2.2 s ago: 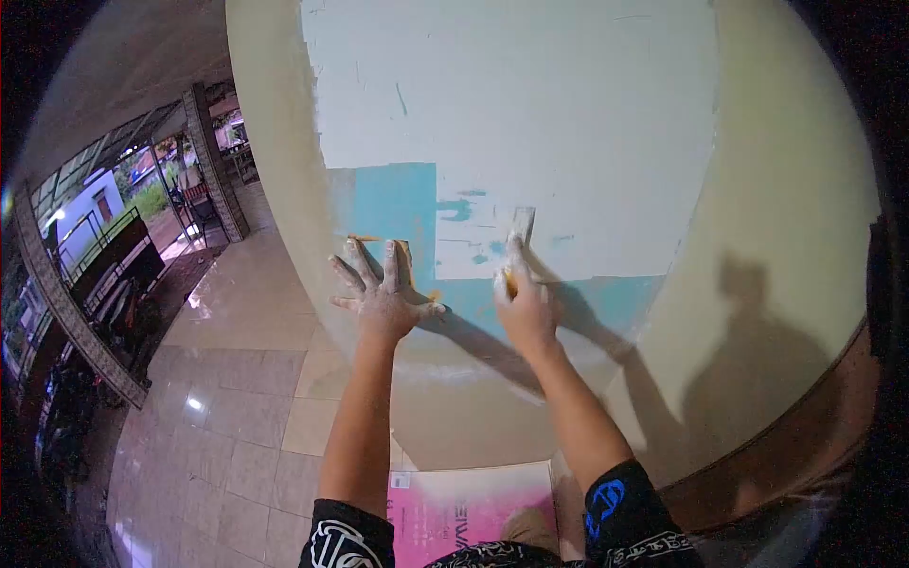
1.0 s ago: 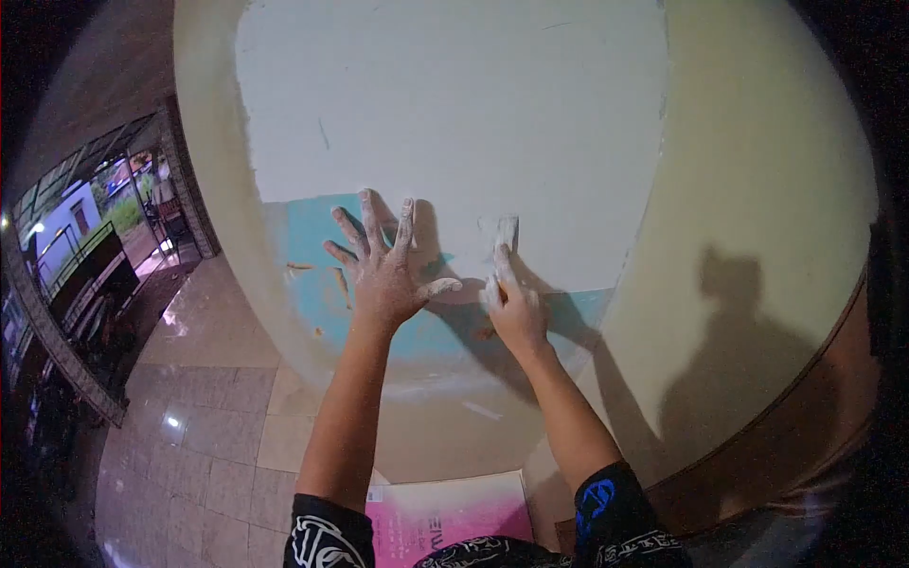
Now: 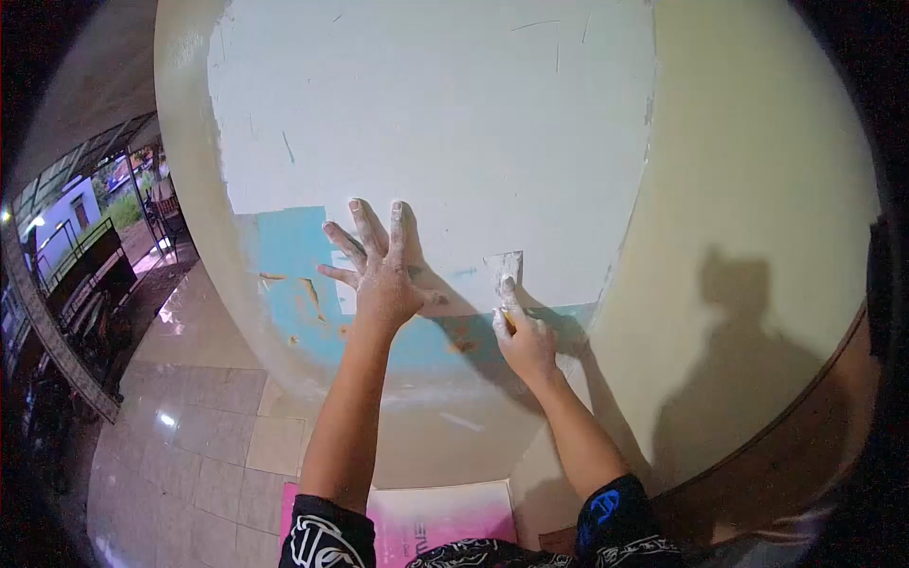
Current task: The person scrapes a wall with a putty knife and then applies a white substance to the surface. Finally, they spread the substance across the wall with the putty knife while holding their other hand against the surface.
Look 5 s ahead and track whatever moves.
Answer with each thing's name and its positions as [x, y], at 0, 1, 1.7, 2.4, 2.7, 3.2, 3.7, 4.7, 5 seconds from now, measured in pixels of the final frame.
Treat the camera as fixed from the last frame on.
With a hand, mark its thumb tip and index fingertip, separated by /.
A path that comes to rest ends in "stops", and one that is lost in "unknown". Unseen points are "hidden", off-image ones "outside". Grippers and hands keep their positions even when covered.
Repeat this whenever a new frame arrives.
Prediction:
putty knife with yellow handle: [506, 288] [543, 235] [571, 228] [585, 263] [582, 287] [600, 256] [607, 238] [575, 321] [579, 308]
left hand: [439, 301]/[399, 207] [439, 300]/[396, 202] [483, 290]/[449, 198] [485, 291]/[451, 200] [480, 288]/[473, 199] [480, 292]/[476, 200] [477, 294]/[474, 201] [471, 286]/[475, 201] unknown
right hand: [499, 308]/[508, 270] [530, 266]/[537, 239] [565, 260]/[571, 230] [581, 285]/[589, 252] [574, 305]/[585, 276] [589, 279]/[601, 249] [593, 269]/[599, 252] [568, 340]/[581, 312] [572, 326]/[580, 300]

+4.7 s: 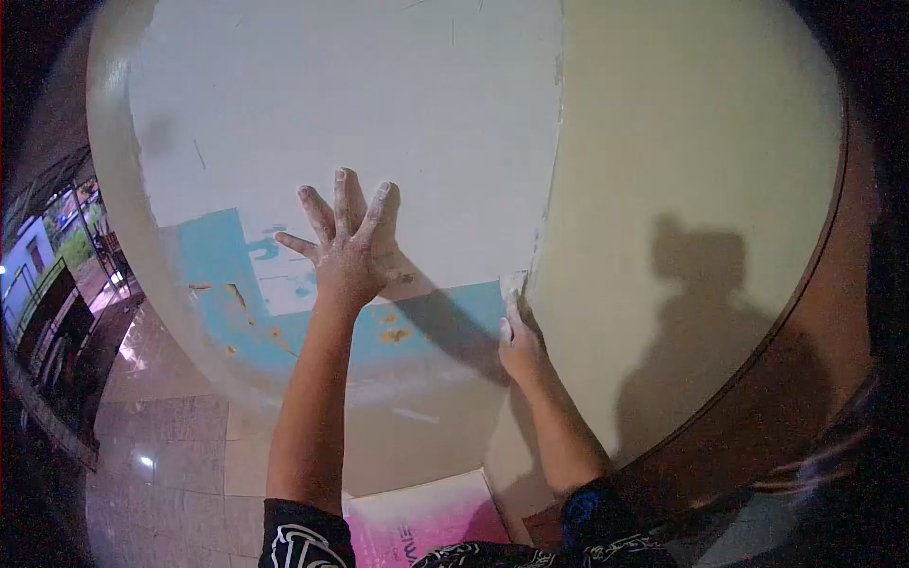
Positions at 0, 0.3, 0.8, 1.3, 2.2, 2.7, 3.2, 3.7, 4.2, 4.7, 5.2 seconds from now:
putty knife with yellow handle: [511, 301] [513, 287] [502, 293] [495, 265] [472, 299] [457, 304] [455, 273] [438, 256] [420, 302] [401, 319] [377, 292]
right hand: [507, 321]/[516, 291] [508, 306]/[514, 279] [495, 312]/[503, 284] [485, 295]/[494, 268] [467, 320]/[471, 287] [452, 326]/[456, 294] [446, 300]/[451, 262] [430, 292]/[437, 254] [411, 329]/[416, 293] [396, 343]/[399, 309] [371, 325]/[373, 286]

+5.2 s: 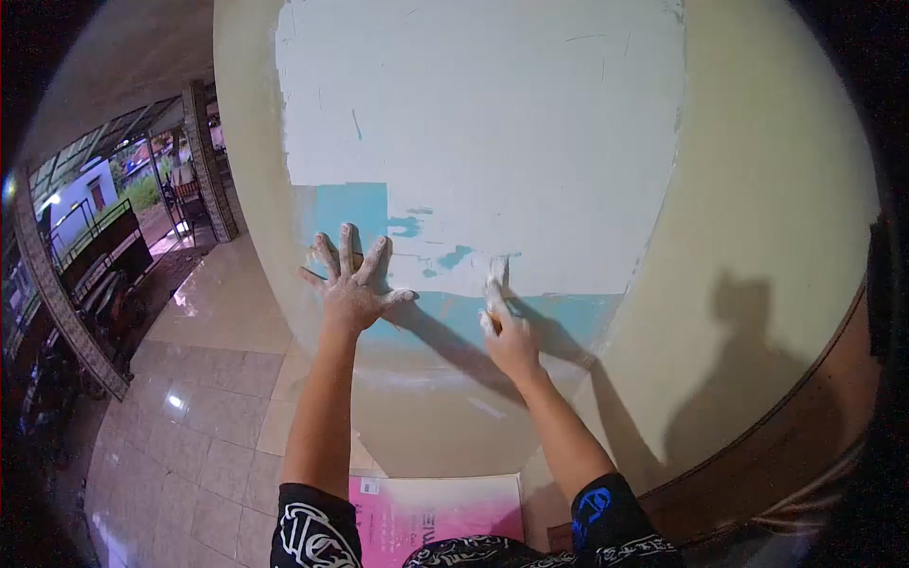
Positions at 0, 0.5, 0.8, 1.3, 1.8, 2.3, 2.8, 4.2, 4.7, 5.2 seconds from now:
putty knife with yellow handle: [493, 288] [482, 285] [476, 287] [496, 245] [515, 230] [502, 251] [479, 274] [461, 228] [487, 319] [446, 287]
left hand: [414, 301]/[379, 243] [405, 295]/[346, 228] unknown
right hand: [482, 317]/[490, 282] [471, 313]/[481, 277] [466, 317]/[476, 278] [478, 284]/[492, 253] [502, 266]/[515, 227] [487, 276]/[500, 236] [471, 302]/[481, 262] [456, 263]/[462, 218] [474, 345]/[490, 310] [447, 345]/[443, 306]

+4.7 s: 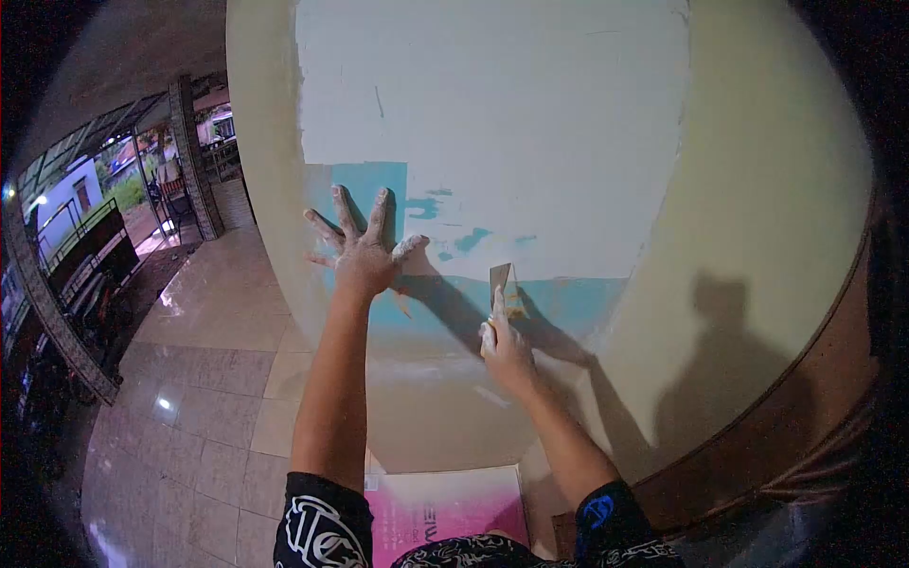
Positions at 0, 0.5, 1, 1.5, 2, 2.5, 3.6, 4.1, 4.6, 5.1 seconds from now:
putty knife with yellow handle: [497, 298] [460, 265] [384, 312] [386, 307] [386, 304] [385, 299] [386, 290] [384, 282] stops
left hand: [425, 242]/[382, 196] [458, 278]/[450, 249] [387, 325]/[389, 294] [389, 331]/[394, 294] [387, 328]/[394, 291] [386, 321]/[394, 287] [386, 313]/[396, 278] [388, 306]/[394, 270] [389, 310]/[396, 267] [387, 301]/[394, 266]
right hand: [485, 325]/[500, 289] [463, 322]/[456, 284] [461, 175]/[466, 126] [461, 186]/[464, 144] [465, 188]/[470, 146] [466, 194]/[469, 154] [467, 202]/[471, 164] [467, 213]/[471, 176] [466, 231]/[471, 196] [462, 251]/[466, 219]

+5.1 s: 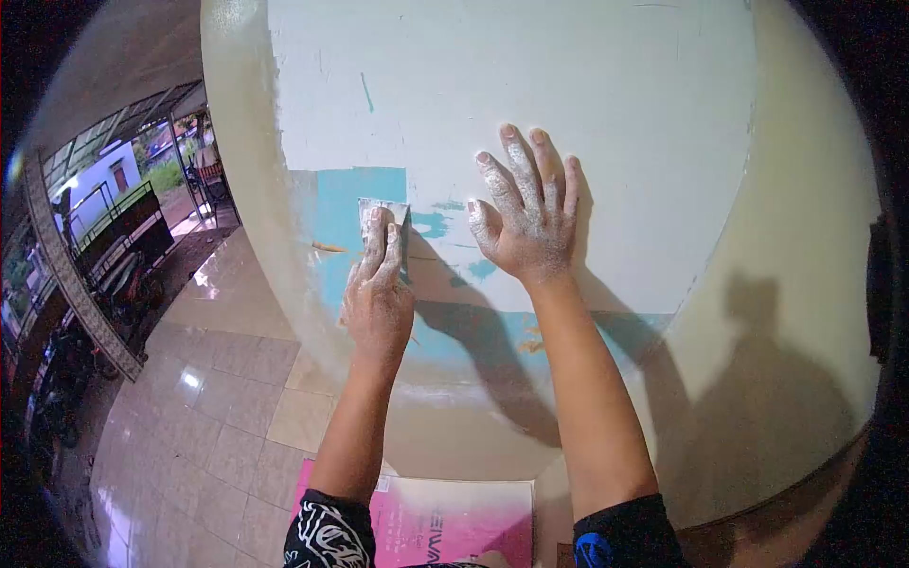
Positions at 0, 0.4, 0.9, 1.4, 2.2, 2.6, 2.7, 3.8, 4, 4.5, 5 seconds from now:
putty knife with yellow handle: [381, 239] [384, 240] [373, 286] [394, 332] [392, 324] [392, 320] [392, 321] [390, 314] [411, 319] [433, 309] [428, 299]
left hand: [383, 265]/[393, 220] [385, 265]/[399, 222] [377, 313]/[383, 275] [400, 355]/[405, 324] [399, 345]/[406, 317] [397, 342]/[405, 315] [397, 345]/[405, 316] [390, 341]/[404, 305] [415, 342]/[428, 313] [438, 334]/[449, 297] [431, 335]/[448, 291]
right hand: [479, 201]/[484, 156] [479, 224]/[481, 182] [479, 221]/[484, 182] [474, 218]/[480, 178] [486, 238]/[491, 198] [481, 270]/[490, 235] [480, 278]/[485, 242] [478, 297]/[484, 263] [479, 297]/[487, 264] [500, 284]/[494, 250] [551, 278]/[549, 244]

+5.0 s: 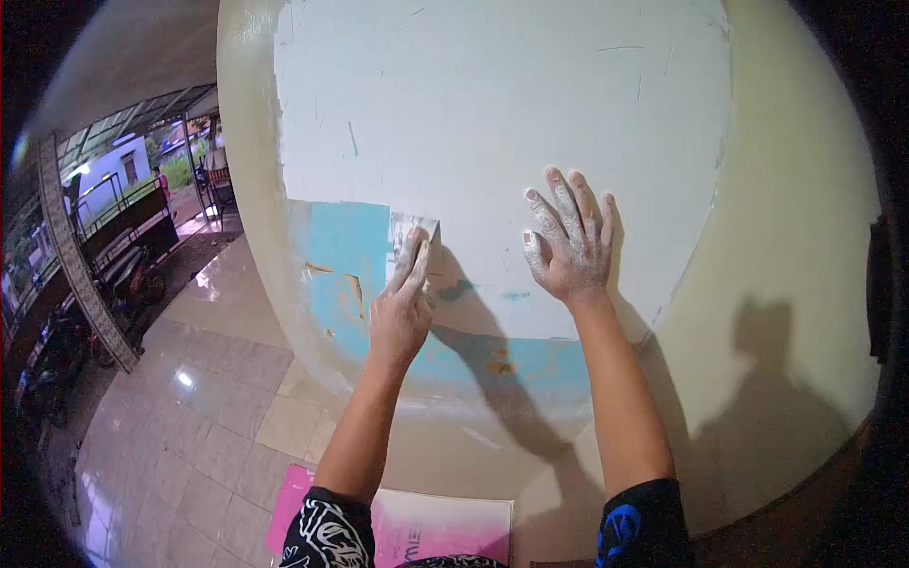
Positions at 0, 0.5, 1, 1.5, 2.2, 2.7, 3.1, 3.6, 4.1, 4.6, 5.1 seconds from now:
putty knife with yellow handle: [409, 250] [409, 246] [410, 263] [412, 256] [430, 271] [438, 241] [438, 237] [435, 265] [439, 291] [434, 275] [436, 237]
left hand: [410, 291]/[429, 240] [406, 284]/[425, 236] [412, 290]/[427, 245] [414, 289]/[429, 241] [431, 297]/[445, 255] [439, 280]/[456, 229] [437, 275]/[452, 226] [438, 298]/[450, 250] [442, 320]/[455, 275] [438, 306]/[447, 262] [442, 276]/[451, 224]

